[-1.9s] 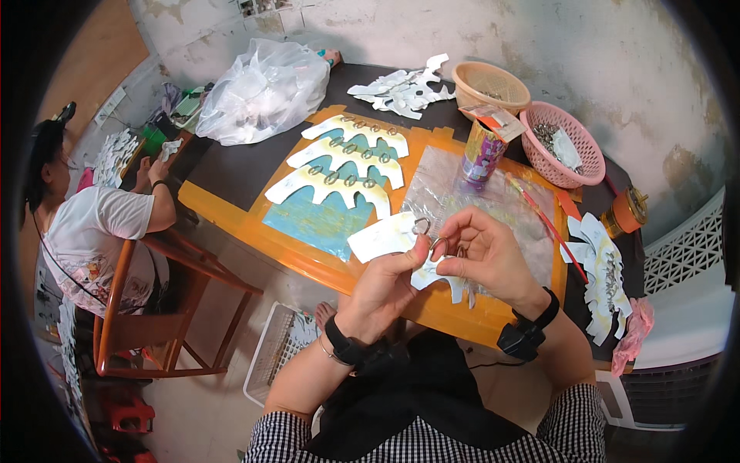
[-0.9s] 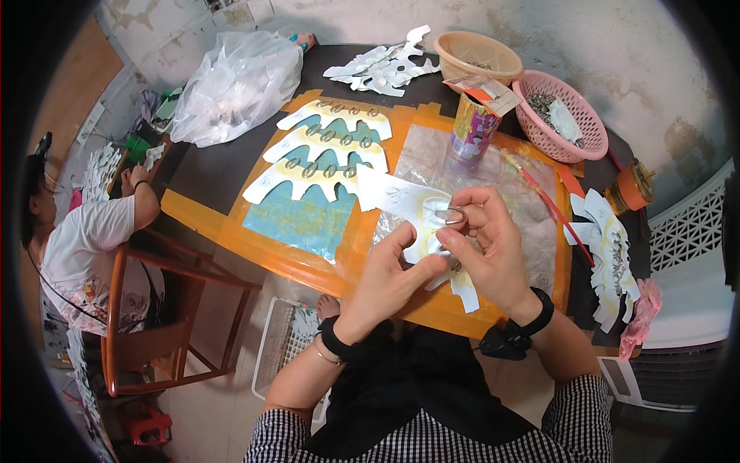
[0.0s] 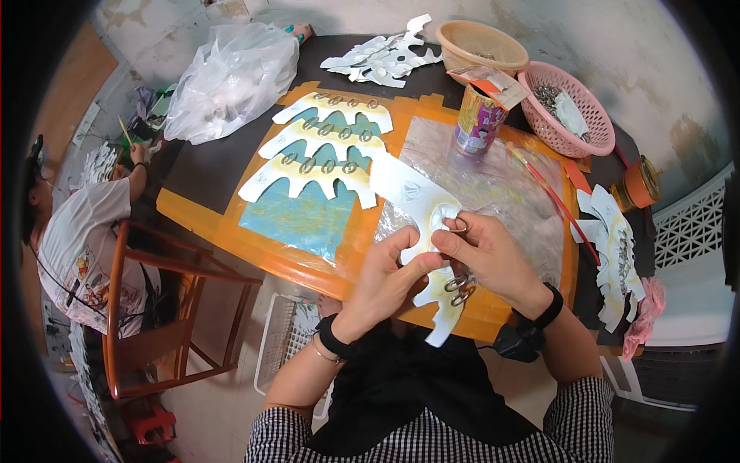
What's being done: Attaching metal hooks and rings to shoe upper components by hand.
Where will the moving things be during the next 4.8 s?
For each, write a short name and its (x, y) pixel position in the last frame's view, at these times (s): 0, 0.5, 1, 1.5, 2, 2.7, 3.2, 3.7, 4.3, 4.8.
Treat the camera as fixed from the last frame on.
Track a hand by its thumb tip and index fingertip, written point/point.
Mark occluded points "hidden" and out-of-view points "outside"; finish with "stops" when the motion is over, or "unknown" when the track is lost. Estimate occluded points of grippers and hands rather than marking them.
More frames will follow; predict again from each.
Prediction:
white shoe upper piece with metal rings: (430, 241) (425, 246) (443, 262) (423, 248) (401, 238) (420, 228) (435, 226) (431, 221) (434, 220) (420, 225)
left hand: (439, 252)/(434, 254) (437, 256)/(439, 247) (453, 289)/(436, 288) (438, 253)/(442, 264) (432, 244)/(418, 238) (447, 263)/(423, 241) (451, 256)/(419, 235) (443, 246)/(412, 229) (444, 253)/(406, 203) (436, 249)/(393, 208)
right hand: (434, 233)/(437, 248) (448, 217)/(441, 244) (439, 229)/(440, 245) (477, 202)/(441, 219) (437, 241)/(435, 243) (462, 249)/(464, 240) (476, 239)/(478, 234) (482, 234)/(476, 233) (474, 235)/(467, 229) (467, 243)/(460, 237)

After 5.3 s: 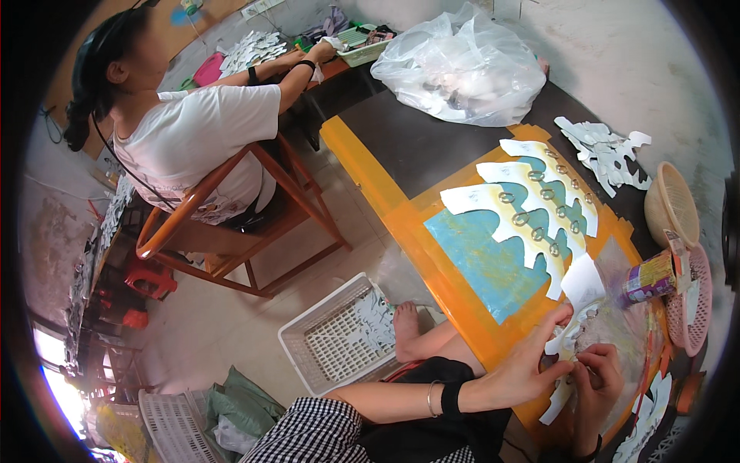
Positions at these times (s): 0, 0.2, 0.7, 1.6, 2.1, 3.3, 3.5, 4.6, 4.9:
white shoe upper piece with metal rings: (568, 336) (568, 342) (543, 361) (535, 384) (533, 385) (531, 396) (533, 392) (529, 393) (530, 382)
left hand: (570, 366)/(567, 308) (576, 375)/(572, 311) (550, 386)/(543, 335) (537, 386)/(563, 361) (530, 384)/(544, 377) (530, 388)/(537, 388) (531, 386)/(537, 384) (526, 386)/(534, 384) (519, 388)/(530, 388)
right hand: (575, 370)/(579, 363) (575, 369)/(579, 364) (556, 379)/(559, 377) (551, 386)/(558, 384) (550, 391)/(560, 386) (548, 403)/(554, 398) (549, 403)/(554, 394) (542, 408)/(546, 405) (547, 404)/(550, 387)

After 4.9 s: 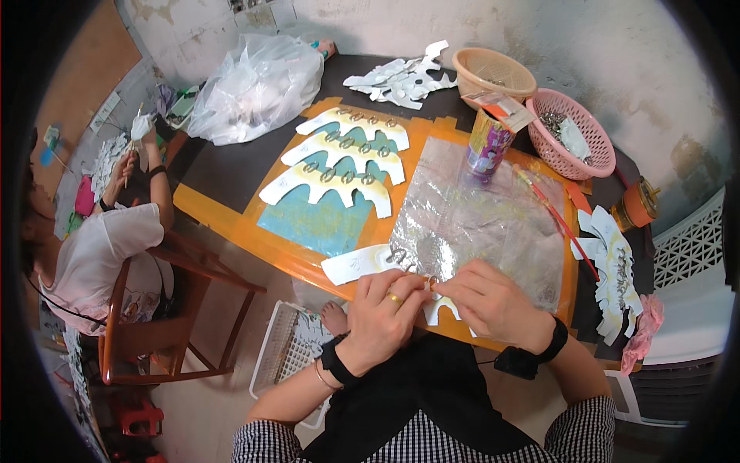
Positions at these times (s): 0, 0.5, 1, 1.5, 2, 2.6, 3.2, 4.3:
white shoe upper piece with metal rings: (423, 294) (414, 289) (420, 300) (418, 297) (424, 301) (424, 301) (427, 303) (407, 289)
left hand: (422, 306)/(427, 299) (410, 291)/(410, 281) (419, 293)/(412, 284) (416, 302)/(408, 293) (423, 295)/(413, 291) (421, 296)/(412, 292) (420, 294)/(413, 290) (440, 300)/(439, 285)
right hand: (461, 304)/(443, 287) (453, 314)/(438, 291) (454, 316)/(438, 292) (457, 317)/(440, 292) (456, 322)/(439, 291) (457, 318)/(440, 293) (459, 322)/(441, 291) (475, 321)/(453, 299)

